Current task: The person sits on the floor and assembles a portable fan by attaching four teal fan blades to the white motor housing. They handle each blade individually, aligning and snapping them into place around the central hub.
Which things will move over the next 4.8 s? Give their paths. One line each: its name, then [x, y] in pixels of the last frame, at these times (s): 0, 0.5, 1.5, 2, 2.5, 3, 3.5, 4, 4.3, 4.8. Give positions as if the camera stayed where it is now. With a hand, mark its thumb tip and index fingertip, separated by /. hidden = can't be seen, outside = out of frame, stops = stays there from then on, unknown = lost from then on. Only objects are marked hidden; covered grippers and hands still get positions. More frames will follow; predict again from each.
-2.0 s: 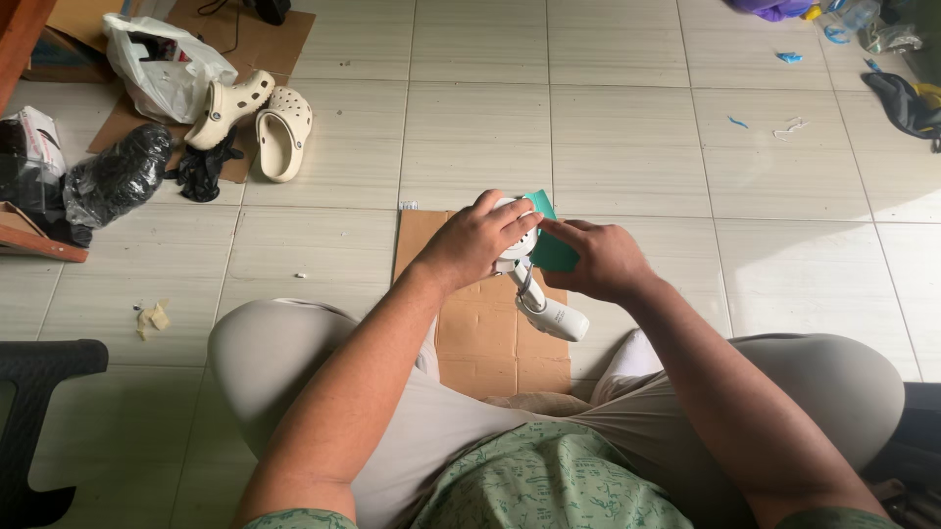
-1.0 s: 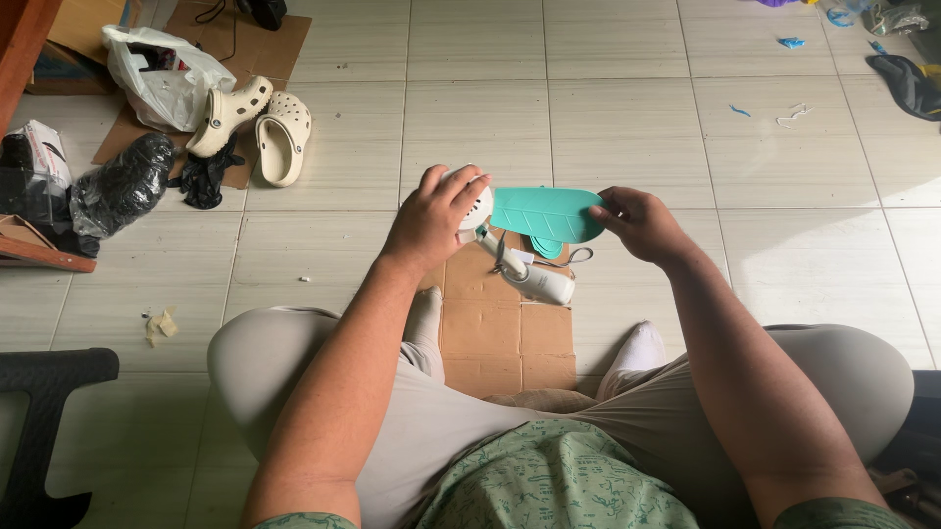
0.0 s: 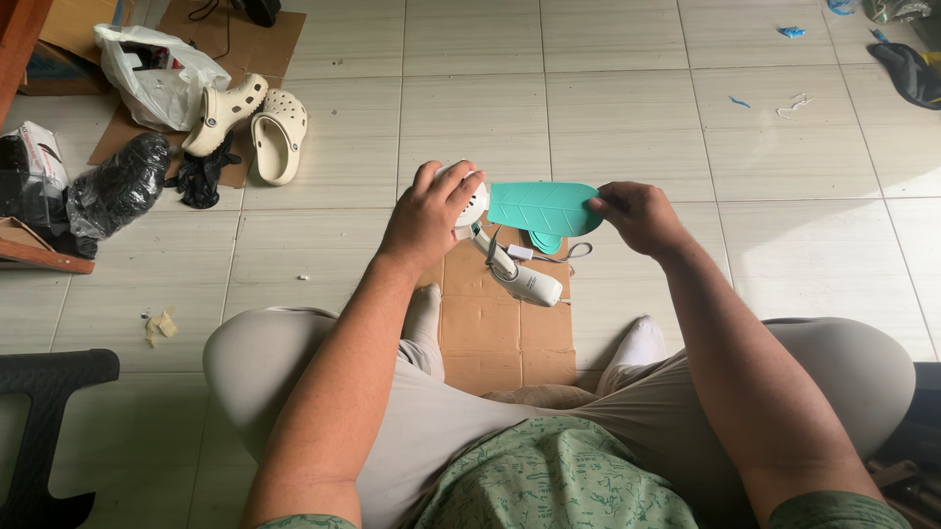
white clip-on fan body with teal motor: [485, 240] [474, 235] [493, 251] [498, 216] [516, 230] [509, 226] [493, 223] [496, 230] [488, 238] [467, 230]
teal fan blade: [544, 207] [572, 193] [565, 164] [541, 199] [538, 205] [539, 242] stops
left hand: [468, 221]/[481, 174] [449, 213]/[461, 165] [466, 228]/[498, 184] [476, 211]/[511, 187] [489, 227]/[529, 196] [477, 228]/[519, 194] [467, 211]/[485, 149] [471, 179]/[416, 130] [499, 208]/[445, 164] [491, 217]/[475, 201]
right hand: [591, 203]/[594, 200] [616, 190]/[620, 186] [592, 198]/[587, 201] [564, 227]/[563, 230] [551, 237]/[556, 232] [544, 188]/[530, 178] [501, 253]/[502, 241] [483, 241]/[487, 236] [477, 248]/[470, 225] [513, 205]/[516, 227]

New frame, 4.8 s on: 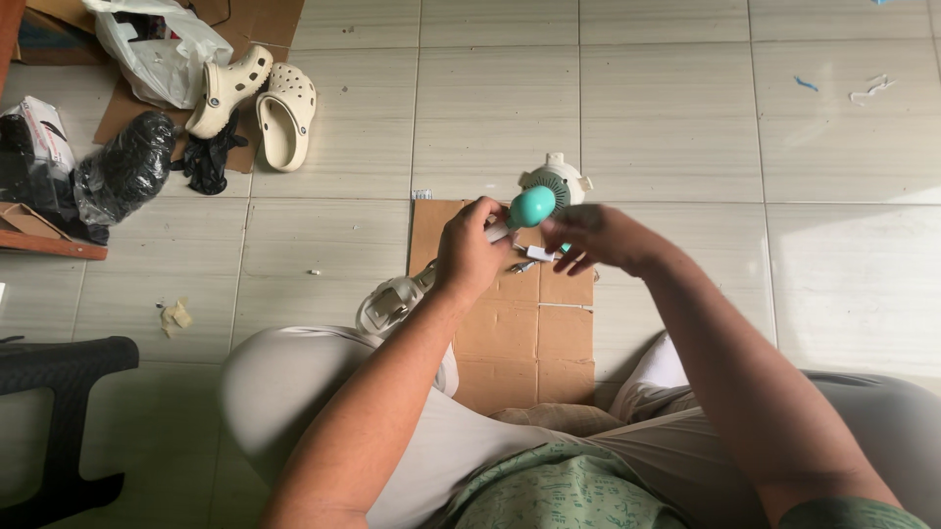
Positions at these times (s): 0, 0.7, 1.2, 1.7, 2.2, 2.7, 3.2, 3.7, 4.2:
white clip-on fan body with teal motor: [493, 235] [538, 230] [537, 215] [527, 192] [522, 198] [524, 181] stops
stack of teal fan blades: [563, 196] [563, 196] [563, 196] [563, 196] [563, 196] [563, 196] [563, 196] [564, 238] [578, 220]
left hand: [517, 231]/[502, 215] [536, 261]/[520, 240] [542, 237]/[533, 226] [530, 219]/[520, 213] [519, 230]/[507, 216] [514, 224]/[511, 204] [563, 310]/[567, 302] [561, 285]/[564, 278] [579, 243]/[548, 211]
right hand: [542, 223]/[544, 239] [585, 187]/[567, 178] [593, 174]/[588, 164] [568, 297]/[571, 302] [583, 359]/[591, 362] [588, 345]/[590, 344] [575, 251]/[598, 236] [565, 259]/[581, 255] [574, 245]/[574, 239]

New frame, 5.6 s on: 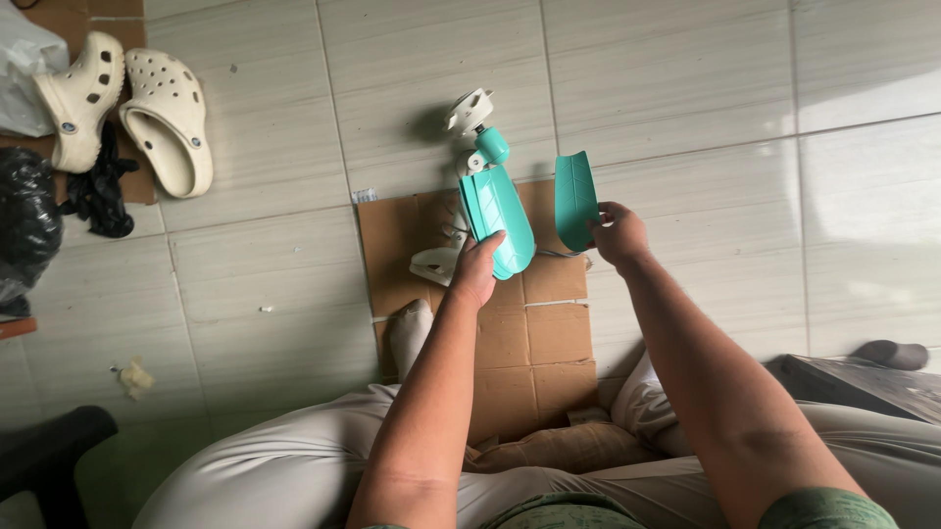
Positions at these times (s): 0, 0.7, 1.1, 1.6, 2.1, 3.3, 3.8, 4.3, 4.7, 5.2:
teal fan blade: [575, 201] [554, 186] hidden hidden hidden hidden hidden hidden hidden hidden
stack of teal fan blades: [497, 220] [507, 218] [492, 219] [509, 226] [501, 219] [506, 220] [503, 222] [556, 195] stops
teal fan blade: hidden [524, 221] [551, 201] [561, 205] [557, 185] hidden hidden hidden hidden hidden
teal fan blade: hidden hidden hidden hidden [527, 229] [556, 187] hidden hidden hidden hidden
teal fan blade: hidden hidden hidden hidden hidden [526, 222] [560, 212] [554, 197] hidden hidden
teal fan blade with round sticker: hidden hidden hidden hidden hidden hidden [501, 228] [516, 222] [555, 205] [560, 212]
left hand: [500, 232]/[498, 217] [519, 234]/[518, 222] [507, 231]/[510, 222] [502, 233]/[516, 225] [518, 236]/[517, 228] [506, 229]/[517, 222] [506, 229]/[511, 223] [516, 226]/[520, 224] [519, 229]/[512, 213] [545, 240]/[528, 210]
right hand: [588, 222]/[590, 209] [547, 215]/[551, 206] [565, 212]/[571, 209] [579, 213]/[586, 207] [538, 233]/[549, 227] [535, 231]/[542, 220] [567, 220]/[577, 208] [538, 229]/[544, 222] [562, 222]/[573, 214] [573, 230]/[594, 214]

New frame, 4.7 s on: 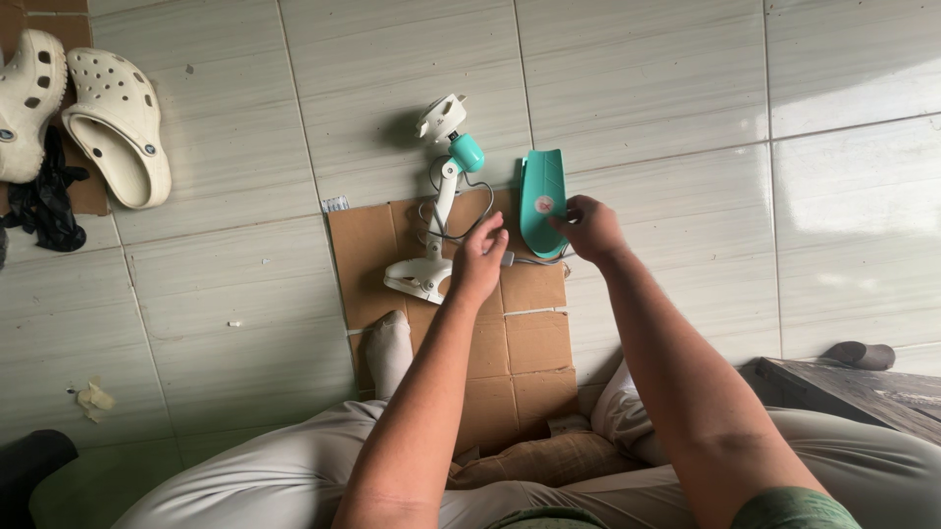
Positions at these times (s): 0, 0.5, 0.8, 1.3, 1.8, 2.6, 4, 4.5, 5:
white clip-on fan body with teal motor: [443, 200] [443, 200] [443, 200] [443, 200] [443, 200] [443, 200] [443, 200] [441, 194] [458, 227]
teal fan blade: hidden hidden hidden hidden hidden hidden hidden [562, 185] [621, 158]
left hand: [506, 232]/[499, 214] [533, 242]/[515, 210] [545, 242]/[519, 209] [552, 226]/[528, 204] [543, 223]/[519, 208] [525, 221]/[520, 208] [550, 252]/[542, 222] [454, 185]/[426, 169] [471, 217]/[456, 202]
right hand: [551, 223]/[562, 213] [562, 230]/[583, 213] [550, 228]/[565, 213] [543, 227]/[562, 221] [531, 253]/[542, 239] [541, 233]/[529, 239] [553, 222]/[567, 220] [582, 197]/[583, 196] [629, 160]/[615, 161]

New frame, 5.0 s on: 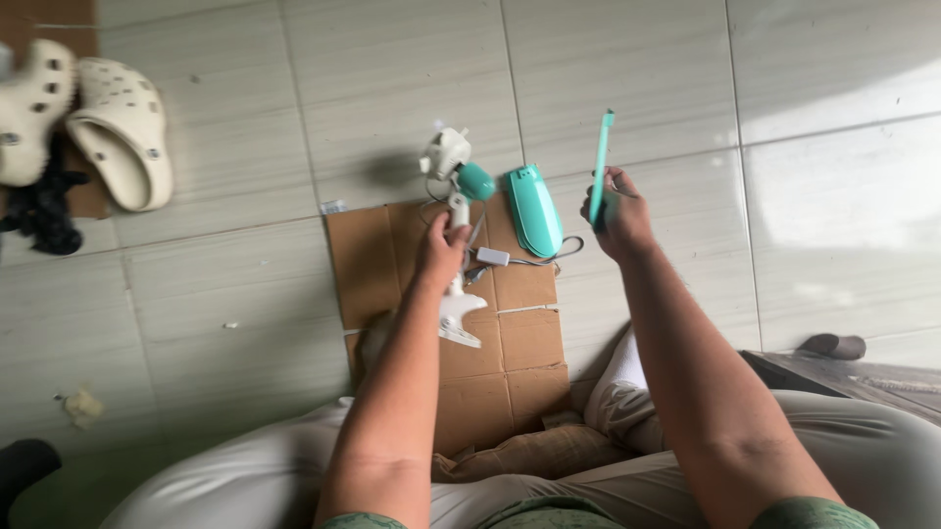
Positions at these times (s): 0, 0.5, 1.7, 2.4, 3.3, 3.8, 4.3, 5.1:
white clip-on fan body with teal motor: [457, 228] [483, 251] [487, 444] outside outside outside [432, 507] [421, 516]
teal fan blade: [601, 169] [591, 140] [544, 258] [607, 254] [548, 322] [568, 338] [595, 308] [564, 321]
left hand: [467, 228]/[453, 216] [505, 237]/[480, 215] [505, 297]/[416, 228] [472, 307]/[479, 313] [474, 432]/[487, 410] [431, 366]/[397, 340] [434, 356]/[407, 311] [427, 357]/[391, 303]
right hand: [609, 170]/[596, 172] [542, 188]/[560, 146] [517, 273]/[483, 254] [576, 304]/[525, 245] [550, 366]/[512, 330] [603, 336]/[533, 319] [592, 302]/[527, 292] [546, 344]/[542, 281]

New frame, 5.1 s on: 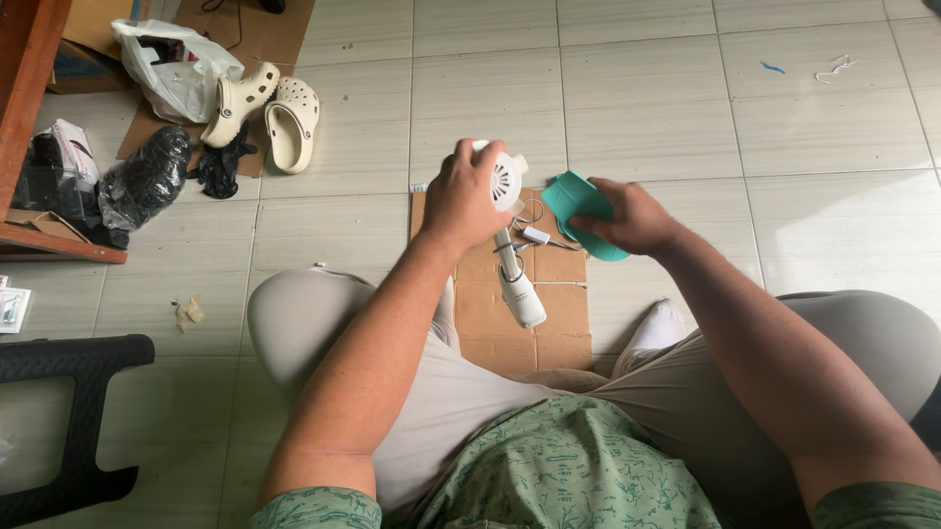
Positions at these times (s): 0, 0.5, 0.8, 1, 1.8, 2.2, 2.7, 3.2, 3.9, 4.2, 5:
white clip-on fan body with teal motor: [503, 231] [522, 213] [522, 215] [521, 215] [525, 223] [527, 228] [502, 215] [510, 223] [509, 224] [508, 229] [502, 222]
teal fan blade: [587, 216] [579, 221] [575, 220] [575, 221] [587, 225] [588, 227] [594, 148] [608, 159] [608, 161] [604, 169] [564, 169]
left hand: [505, 212]/[500, 150] [518, 210]/[498, 142] [520, 209]/[498, 141] [520, 211]/[500, 141] [529, 221]/[518, 148] [525, 229]/[523, 158] [523, 192]/[479, 137] [547, 216]/[510, 149] [539, 224]/[507, 146] [538, 225]/[506, 146] [511, 218]/[481, 167]
right hand: [575, 226]/[575, 193] [571, 230]/[577, 195] [569, 229]/[571, 195] [569, 229]/[570, 197] [577, 232]/[575, 200] [574, 236]/[572, 205] [626, 143]/[637, 128] [630, 150]/[642, 140] [626, 153]/[648, 144] [625, 158]/[646, 148] [693, 33]/[657, 27]

